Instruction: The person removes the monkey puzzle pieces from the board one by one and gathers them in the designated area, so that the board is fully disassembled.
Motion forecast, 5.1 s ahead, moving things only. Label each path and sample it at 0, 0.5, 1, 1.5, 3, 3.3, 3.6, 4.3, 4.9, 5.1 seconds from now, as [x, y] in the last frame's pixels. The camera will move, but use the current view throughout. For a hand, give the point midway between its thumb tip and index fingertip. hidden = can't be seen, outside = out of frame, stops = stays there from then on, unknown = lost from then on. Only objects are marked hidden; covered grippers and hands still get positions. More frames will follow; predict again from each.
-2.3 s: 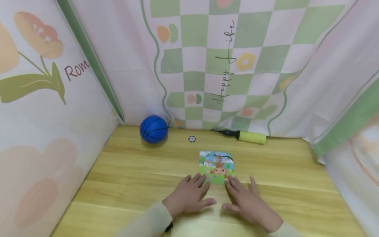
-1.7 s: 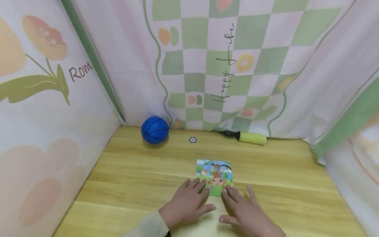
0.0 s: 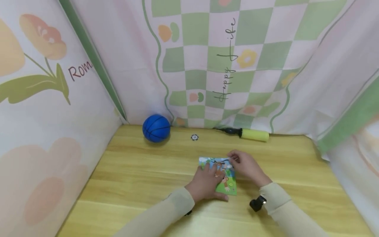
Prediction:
puzzle piece with sky and dark branch: [227, 164] [280, 165] [284, 166] stops
puzzle piece with monkey tail on branch: [216, 162] [216, 161] [216, 161] [216, 161] [214, 163] [216, 163] [225, 160] [261, 164] stops
right hand: [237, 159] [289, 159] [293, 161] [292, 159] [226, 161] [228, 161] [239, 157] [272, 161] stops

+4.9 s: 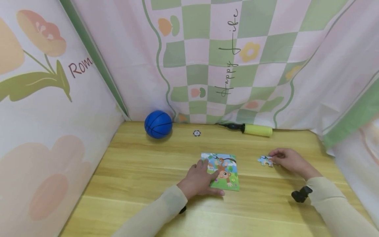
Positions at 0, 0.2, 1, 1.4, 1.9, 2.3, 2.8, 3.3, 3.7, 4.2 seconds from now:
puzzle piece with cloud and treetop: [207, 158] [207, 158] [207, 158] [207, 158] [206, 159] [208, 159] [218, 157] [247, 160] stops
right hand: [277, 157] [277, 156] [241, 155] [219, 159] [217, 158] [217, 155] [228, 150] [256, 155] stops

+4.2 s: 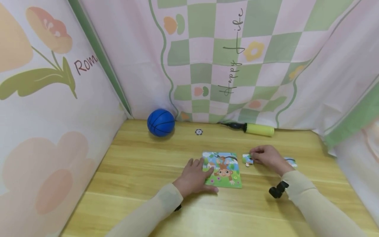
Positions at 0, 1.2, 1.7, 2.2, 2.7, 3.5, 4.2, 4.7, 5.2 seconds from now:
puzzle piece with monkey eye and bushes: [233, 169] [233, 169] [231, 169] [231, 167] [288, 175] [298, 181] stops
right hand: [258, 154] [241, 168] [240, 167] [242, 161] [297, 169] [308, 174] [266, 158] [228, 166] [225, 163]

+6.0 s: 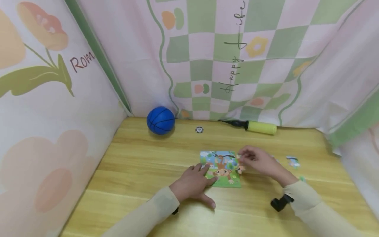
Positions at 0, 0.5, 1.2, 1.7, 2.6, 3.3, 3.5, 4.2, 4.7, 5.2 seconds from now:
puzzle piece with monkey face: [240, 166] [274, 180] stops
puzzle piece with little house: [211, 167] [211, 167] [211, 167] [211, 167] [211, 167] [209, 168] [211, 165] [253, 176] stops
right hand: [247, 157] [281, 171] [283, 173] [280, 169] [220, 165] [219, 164] [224, 161] [263, 173] [258, 169] [239, 175]

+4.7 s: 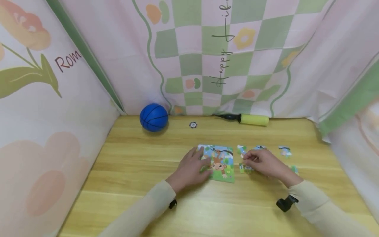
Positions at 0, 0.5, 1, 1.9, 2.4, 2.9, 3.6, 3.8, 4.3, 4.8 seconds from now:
puzzle piece with monkey hand and grass: [227, 174] [227, 174] [222, 173] [279, 183] [300, 190] [298, 188] stops
puzzle piece with grass and pink flower: [216, 174] [216, 174] [216, 174] [216, 174] [216, 174] [216, 174] [216, 174] [216, 174] [205, 171] [206, 168]
right hand: [252, 161] [233, 168] [227, 168] [285, 174] [307, 184] [304, 182] [271, 161] [245, 159] [219, 168] [221, 166]

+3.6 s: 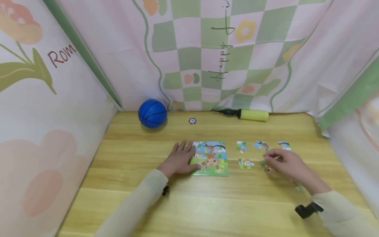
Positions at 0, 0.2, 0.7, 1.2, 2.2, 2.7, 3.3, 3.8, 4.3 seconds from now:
puzzle piece with grass and pink flower: [209, 170] [209, 170] [206, 168] [206, 165] [272, 183] stops
right hand: [272, 157] [245, 155] [219, 165] [221, 162] [282, 179] [285, 175] [249, 157] [211, 163] [206, 160]

